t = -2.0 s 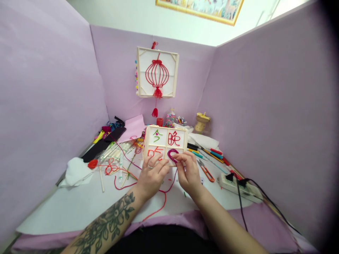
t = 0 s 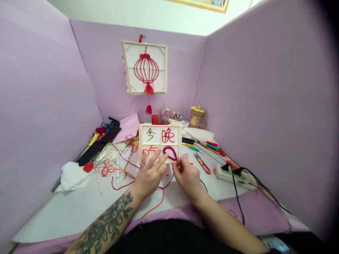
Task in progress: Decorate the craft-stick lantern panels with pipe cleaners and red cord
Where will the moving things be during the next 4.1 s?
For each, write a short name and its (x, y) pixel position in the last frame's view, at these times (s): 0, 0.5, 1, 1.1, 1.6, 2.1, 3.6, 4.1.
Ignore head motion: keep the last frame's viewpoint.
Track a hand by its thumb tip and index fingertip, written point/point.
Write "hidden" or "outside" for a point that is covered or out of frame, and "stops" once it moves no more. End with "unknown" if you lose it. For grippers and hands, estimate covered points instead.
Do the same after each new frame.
right hand: (174, 163)/(176, 166) (176, 160)/(178, 162) (173, 171)/(171, 167) (172, 171)/(170, 166) (175, 169)/(174, 167) (176, 171)/(175, 171) (182, 167)/(178, 159) (203, 156)/(206, 154)

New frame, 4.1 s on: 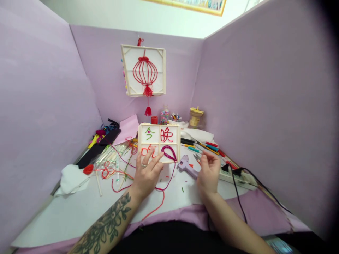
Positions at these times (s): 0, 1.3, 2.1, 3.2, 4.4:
orange thread snips: (198, 159) (198, 159) (201, 161) (186, 166) (181, 169)
right hand: (203, 156)/(205, 154) (182, 169)/(175, 163) (199, 162)/(200, 165) (188, 163)/(188, 171) (183, 165)/(181, 175)

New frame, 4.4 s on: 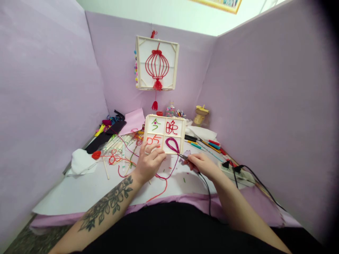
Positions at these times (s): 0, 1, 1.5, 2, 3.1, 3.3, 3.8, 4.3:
orange thread snips: (186, 159) (183, 156) (184, 156) (185, 158) (208, 165) stops
right hand: (188, 156)/(185, 166) (185, 154)/(188, 163) (186, 155)/(189, 164) (185, 155)/(186, 164) (184, 152)/(186, 150) (179, 152)/(181, 152) (180, 149)/(185, 149) (182, 162)/(177, 155)

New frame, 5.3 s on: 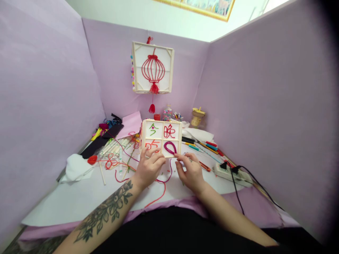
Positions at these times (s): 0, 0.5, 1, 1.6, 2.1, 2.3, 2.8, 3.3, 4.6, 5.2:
right hand: (178, 163)/(176, 157) (179, 164)/(176, 157) (183, 159)/(181, 158) (176, 153)/(176, 155) (177, 153)/(180, 152) (175, 154)/(181, 147) (174, 156)/(176, 149) (175, 156)/(178, 150) (176, 157)/(178, 150) (168, 166)/(166, 154)

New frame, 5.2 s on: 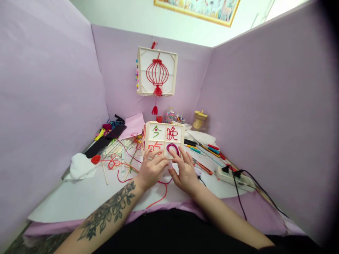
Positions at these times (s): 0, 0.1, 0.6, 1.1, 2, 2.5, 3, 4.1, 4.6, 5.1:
craft-stick lantern with Chinese characters: (164, 141) (164, 141) (164, 141) (164, 141) (164, 141) (163, 140) (165, 146) (177, 114) (175, 122) (173, 131)
purple cord: (126, 181) (126, 181) (126, 181) (126, 181) (126, 181) (126, 181) (126, 181) (124, 151) (127, 159) (125, 161)
red cord: (163, 198) (163, 198) (163, 198) (163, 198) (163, 198) (163, 198) (163, 198) (114, 163) (130, 172) (122, 179)
left hand: (165, 163)/(169, 164) (165, 163)/(169, 164) (167, 163)/(170, 163) (165, 163)/(169, 164) (164, 163)/(167, 163) (165, 163)/(167, 163) (167, 169)/(169, 170) (147, 163)/(148, 158) (131, 148)/(129, 151) (126, 155)/(124, 154)
right hand: (170, 168)/(168, 156) (169, 167)/(168, 155) (171, 162)/(171, 151) (176, 161)/(175, 155) (193, 167)/(196, 163) (185, 128)/(182, 125) (175, 130)/(170, 129) (183, 97)/(185, 102) unknown

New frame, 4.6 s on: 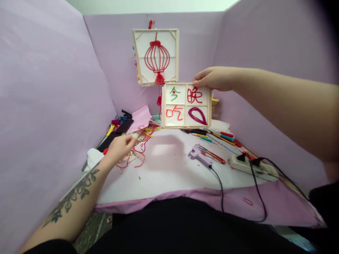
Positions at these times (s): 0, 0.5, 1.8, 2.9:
craft-stick lantern with Chinese characters: (180, 111) (178, 120) (164, 144) (165, 137)
red cord: (139, 163) (131, 170) (126, 173) (131, 170)
left hand: (137, 141)/(136, 144) (132, 148)/(131, 147) (128, 135)/(129, 137) (135, 138)/(135, 140)

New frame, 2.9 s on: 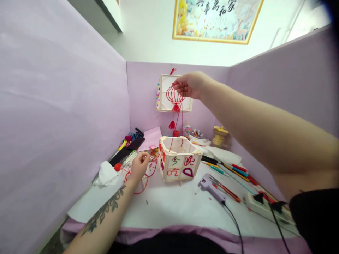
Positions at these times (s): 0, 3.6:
craft-stick lantern with Chinese characters: (180, 161) (192, 136)
right hand: (177, 82)/(176, 83) (200, 42)/(210, 40)

